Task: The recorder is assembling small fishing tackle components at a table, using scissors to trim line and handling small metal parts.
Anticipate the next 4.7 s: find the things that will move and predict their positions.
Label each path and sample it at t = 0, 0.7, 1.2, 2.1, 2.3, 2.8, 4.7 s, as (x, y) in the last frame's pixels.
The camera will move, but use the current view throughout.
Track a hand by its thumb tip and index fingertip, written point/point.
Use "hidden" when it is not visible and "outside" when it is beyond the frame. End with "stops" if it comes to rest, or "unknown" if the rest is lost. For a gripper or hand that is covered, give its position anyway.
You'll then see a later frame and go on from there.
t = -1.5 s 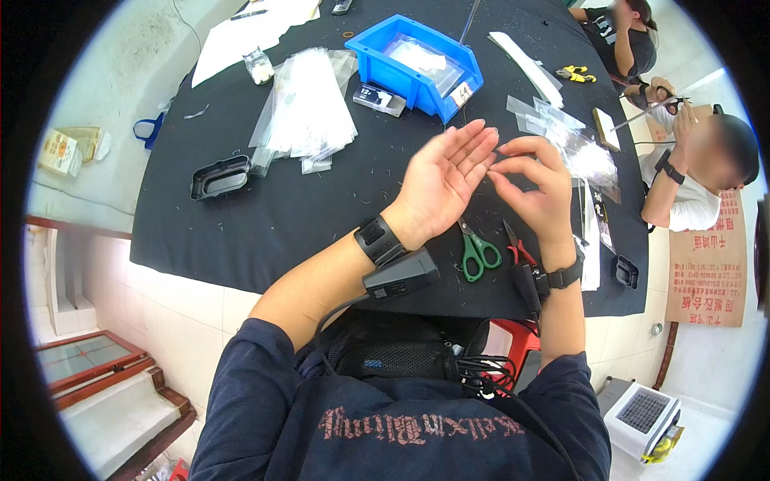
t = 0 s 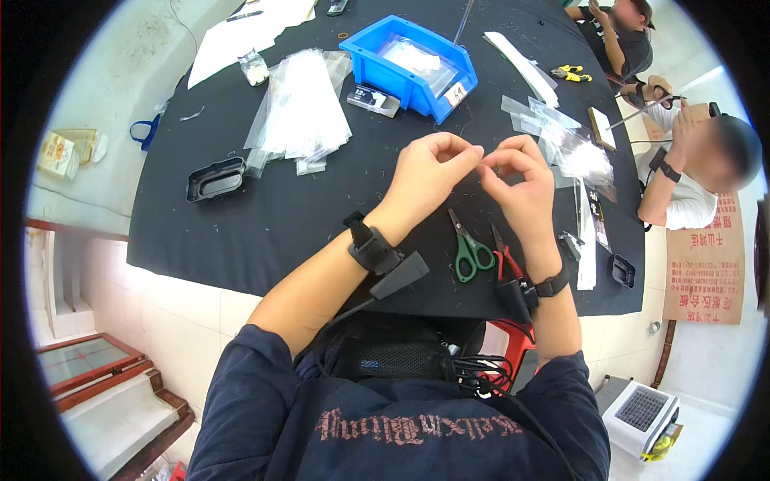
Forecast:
right hand: (482, 169)/(487, 164) (486, 168)/(492, 164) (492, 162)/(492, 162) (490, 158)/(492, 153) (491, 158)/(494, 153) (496, 163)/(503, 159) (494, 163)/(498, 152)

